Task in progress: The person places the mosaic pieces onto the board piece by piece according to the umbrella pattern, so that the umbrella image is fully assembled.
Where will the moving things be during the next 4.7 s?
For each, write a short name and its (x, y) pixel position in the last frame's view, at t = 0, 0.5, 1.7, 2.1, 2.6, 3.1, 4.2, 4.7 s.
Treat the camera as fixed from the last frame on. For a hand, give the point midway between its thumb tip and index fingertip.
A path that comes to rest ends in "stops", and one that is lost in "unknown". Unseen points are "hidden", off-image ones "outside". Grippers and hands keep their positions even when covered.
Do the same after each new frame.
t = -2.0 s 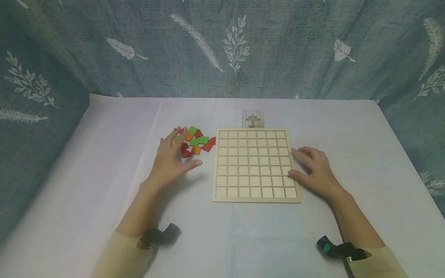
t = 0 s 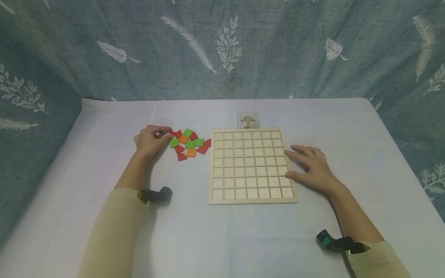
red triangle mosaic piece: (172, 134) (169, 131) (195, 126) (211, 125) (229, 127) (246, 133) (248, 144) (249, 144)
left hand: (165, 132) (163, 132) (190, 125) (207, 125) (225, 127) (241, 133) (243, 143) (244, 143)

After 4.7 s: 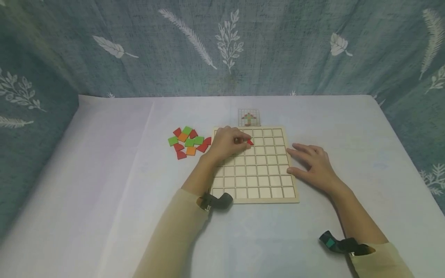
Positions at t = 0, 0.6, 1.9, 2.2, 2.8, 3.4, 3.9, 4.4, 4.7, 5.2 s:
red quarter-circle mosaic piece: (208, 141) hidden (208, 141) (207, 143) (209, 144) (228, 149) (235, 151) (240, 150) stops
left hand: (245, 141) (236, 141) (203, 141) (203, 144) (204, 145) (224, 149) (232, 152) (233, 151) (234, 150) (225, 149)

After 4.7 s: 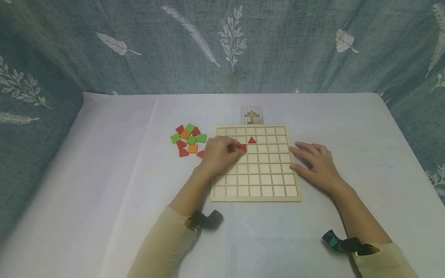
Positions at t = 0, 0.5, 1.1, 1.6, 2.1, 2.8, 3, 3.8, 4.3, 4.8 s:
red quarter-circle mosaic piece: (200, 154) hidden hidden (203, 155) (209, 154) (205, 147) (205, 146) (221, 139) (242, 141) (258, 146)
left hand: (236, 148) (227, 147) (207, 149) (201, 155) (205, 154) (199, 148) (198, 147) (215, 141) (235, 141) (251, 147)

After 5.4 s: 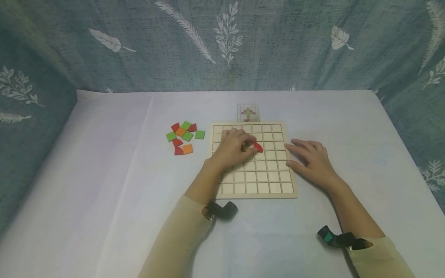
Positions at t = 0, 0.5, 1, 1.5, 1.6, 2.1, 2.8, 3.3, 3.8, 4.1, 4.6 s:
red quarter-circle mosaic piece: (193, 128) (193, 128) (193, 128) (193, 128) (193, 128) (193, 128) (193, 128) (192, 128) (192, 131) (197, 130) (217, 147)
left hand: (251, 146) (250, 146) (251, 146) (241, 143) (236, 142) (214, 138) (193, 126) (189, 128) (190, 130) (196, 132) (215, 150)

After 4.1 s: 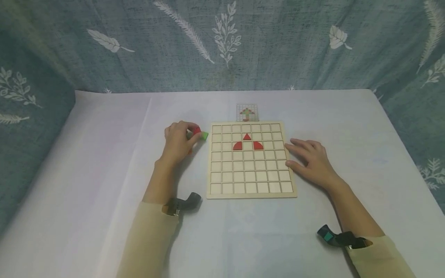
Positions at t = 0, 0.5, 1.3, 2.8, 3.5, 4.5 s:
red quarter-circle mosaic piece: (196, 130) (216, 147) (224, 155) stops
left hand: (195, 132) (214, 150) (221, 155) (216, 146) (181, 120) (169, 126)

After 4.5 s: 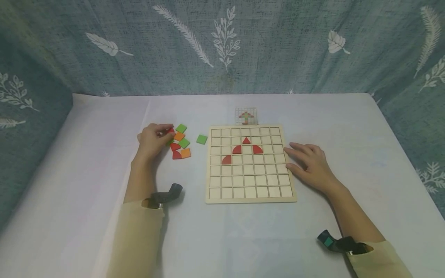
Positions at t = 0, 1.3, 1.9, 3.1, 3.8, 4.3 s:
red quarter-circle mosaic piece: (171, 130) (171, 142) (174, 142) (174, 139) (188, 138) (205, 141)
left hand: (168, 130) (167, 140) (166, 144) (166, 142) (178, 140) (197, 143)

